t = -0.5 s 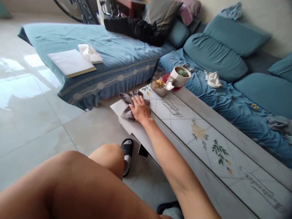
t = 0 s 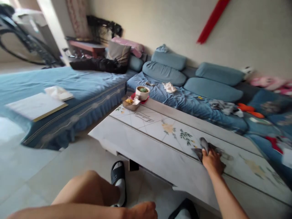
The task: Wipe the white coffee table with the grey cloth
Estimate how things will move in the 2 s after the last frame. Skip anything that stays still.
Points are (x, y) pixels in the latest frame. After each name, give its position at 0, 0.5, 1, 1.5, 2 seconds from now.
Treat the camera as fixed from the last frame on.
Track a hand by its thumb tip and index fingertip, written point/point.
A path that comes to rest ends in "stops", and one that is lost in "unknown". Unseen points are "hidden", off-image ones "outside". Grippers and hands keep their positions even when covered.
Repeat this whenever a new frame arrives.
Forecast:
grey cloth: (208, 155) (155, 150) (186, 162) (233, 185) (190, 161)
right hand: (202, 146)/(200, 146) (159, 155)/(159, 146) (179, 157)/(178, 148) (229, 177)/(230, 172) (197, 170)/(192, 157)

